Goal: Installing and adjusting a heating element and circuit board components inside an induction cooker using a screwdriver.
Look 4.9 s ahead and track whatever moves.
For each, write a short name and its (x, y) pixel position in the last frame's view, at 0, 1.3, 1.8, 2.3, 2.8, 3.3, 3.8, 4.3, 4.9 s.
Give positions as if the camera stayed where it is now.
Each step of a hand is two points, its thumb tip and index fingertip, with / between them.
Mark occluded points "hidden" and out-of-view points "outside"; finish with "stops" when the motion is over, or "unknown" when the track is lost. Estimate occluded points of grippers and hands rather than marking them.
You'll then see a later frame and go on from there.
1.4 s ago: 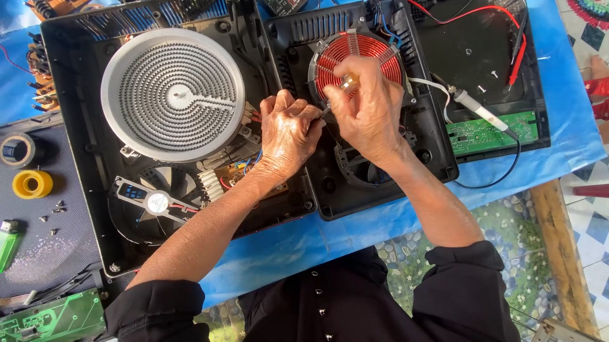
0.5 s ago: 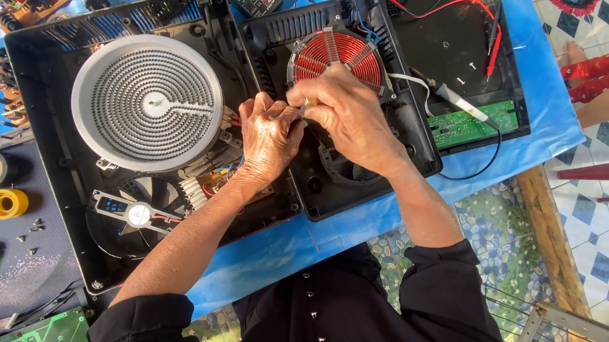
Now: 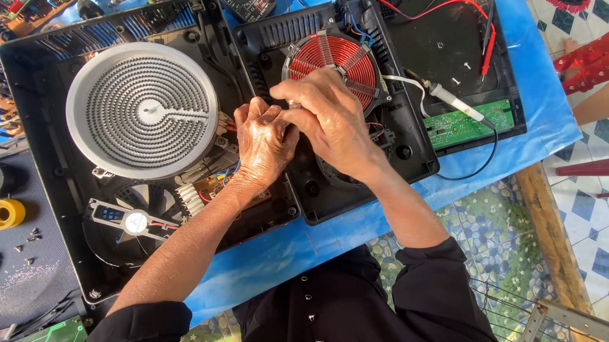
screwdriver with clear amber handle: (294, 105) (303, 110) (311, 107) (324, 106) (321, 122) (303, 101) (312, 118) (314, 99) (307, 106)
right hand: (285, 108)/(276, 90) (293, 118)/(288, 102) (299, 115)/(298, 97) (311, 113)/(317, 100) (298, 121)/(319, 117) (295, 102)/(298, 96) (304, 124)/(299, 111) (302, 104)/(312, 95) (292, 114)/(297, 102)

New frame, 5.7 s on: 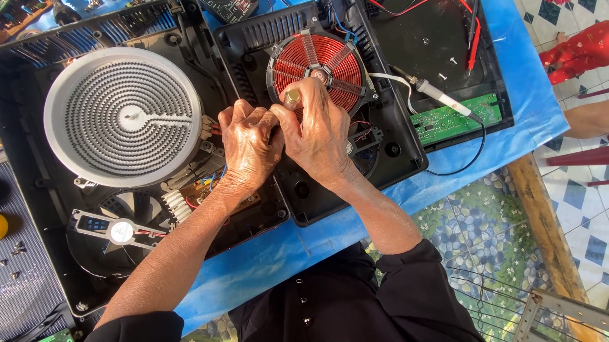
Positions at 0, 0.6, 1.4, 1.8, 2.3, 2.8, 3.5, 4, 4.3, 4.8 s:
screwdriver with clear amber handle: (292, 99) (379, 104) (468, 158) (379, 123) (358, 120) (386, 109) (384, 114) (390, 112) stops
left hand: (280, 130)/(275, 132) (284, 130)/(279, 127) (316, 181)/(326, 180) (357, 203)/(355, 186) (352, 195)/(358, 185) (352, 195)/(358, 183) (346, 126)/(351, 123) (359, 118)/(358, 121) stops
right hand: (274, 101)/(286, 98) (359, 96)/(369, 92) (455, 153)/(452, 150) (365, 124)/(364, 123) (361, 122)/(364, 122) (376, 119)/(376, 115) (372, 122)/(375, 124) (377, 124)/(379, 133) (366, 127)/(375, 127) (369, 133)/(377, 125)

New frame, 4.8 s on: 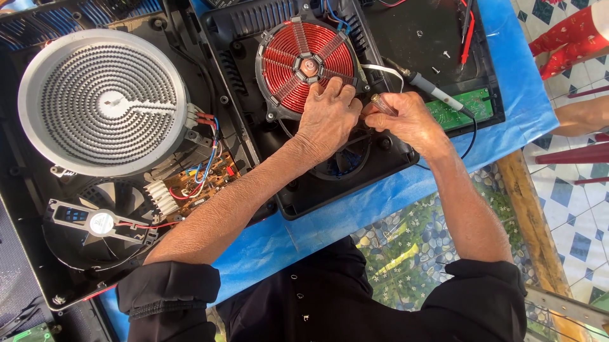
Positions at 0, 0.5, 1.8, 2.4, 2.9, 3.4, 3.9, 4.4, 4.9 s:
screwdriver with clear amber handle: (382, 105) (380, 101) (375, 104) (462, 58) (445, 61) (464, 56) (395, 119) (371, 112) (360, 108)
left hand: (350, 112)/(348, 112) (351, 110)/(352, 108) (345, 145)/(352, 131) (312, 174)/(321, 168) (299, 158)/(298, 160) (296, 157)/(296, 163) (310, 167)/(296, 169) (304, 166)/(300, 161) (301, 162)/(299, 160)
right hand: (359, 125)/(367, 118) (365, 115)/(372, 111) (359, 115)/(368, 112) (448, 67)/(448, 59) (450, 61)/(460, 70) (448, 58)/(447, 60) (379, 120)/(379, 120) (366, 114)/(374, 119) (359, 113)/(363, 115)

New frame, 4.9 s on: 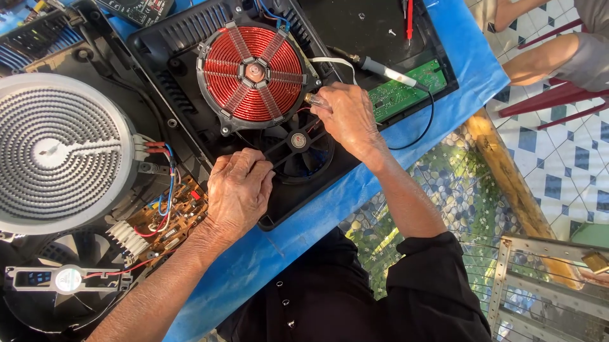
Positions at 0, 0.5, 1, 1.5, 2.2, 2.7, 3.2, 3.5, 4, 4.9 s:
screwdriver with clear amber handle: (319, 103) (342, 105) (358, 119) (371, 119) (371, 127) (367, 129) (393, 128) (395, 130) (376, 117) (347, 108)
left hand: (269, 170)/(267, 169) (270, 172)/(268, 169) (271, 171)/(270, 168) (272, 172)/(270, 167) (275, 177)/(271, 167) (282, 181)/(283, 166) (355, 166)/(345, 126) (344, 154)/(340, 118) (330, 139)/(332, 110) (311, 118)/(318, 115)
right hand: (319, 108)/(323, 109) (327, 105)/(333, 110) (342, 114)/(342, 120) (352, 120)/(352, 120) (350, 128)/(350, 126) (346, 130)/(347, 128) (370, 127)/(370, 125) (371, 128)/(373, 127) (354, 116)/(356, 115) (332, 115)/(337, 116)

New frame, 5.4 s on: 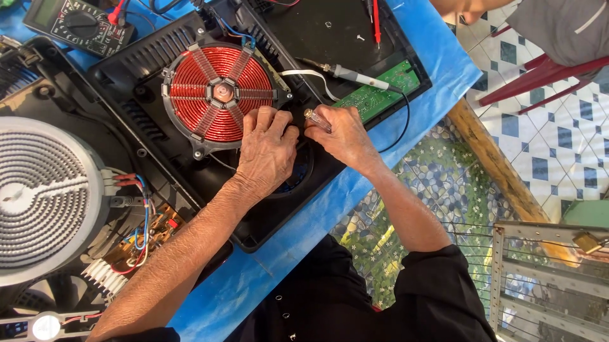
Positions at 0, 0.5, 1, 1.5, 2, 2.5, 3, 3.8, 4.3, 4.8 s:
screwdriver with clear amber handle: (317, 119) (313, 116) (318, 118) (316, 117) (326, 109) (321, 114) (322, 116) (315, 110) (311, 111) (297, 114)
left hand: (293, 139)/(292, 136) (293, 141)/(292, 137) (298, 142)/(302, 128) (300, 143)/(303, 127) (301, 142)/(300, 128) (301, 143)/(298, 133) (298, 144)/(295, 144) (305, 148)/(301, 144) stops

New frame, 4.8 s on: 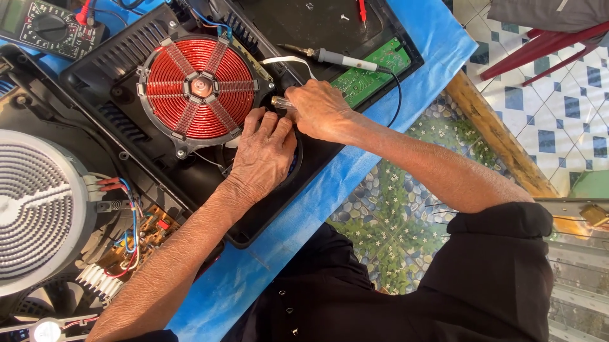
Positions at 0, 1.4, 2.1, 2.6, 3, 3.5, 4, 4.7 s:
screwdriver with clear amber handle: (283, 104) (300, 102) (301, 106) (299, 103) (295, 115) (302, 105) (290, 124) (291, 104)
left hand: (292, 138)/(288, 134) (289, 187)/(297, 151) (285, 185)/(297, 151) (285, 184)/(297, 150) (284, 182)/(297, 149) (289, 182)/(297, 150) stops
right hand: (299, 113)/(298, 111) (291, 115)/(303, 116) (293, 115)/(303, 116) (290, 113)/(306, 112) (289, 119)/(305, 114) (294, 112)/(306, 106) (291, 121)/(297, 118) (290, 112)/(313, 117)

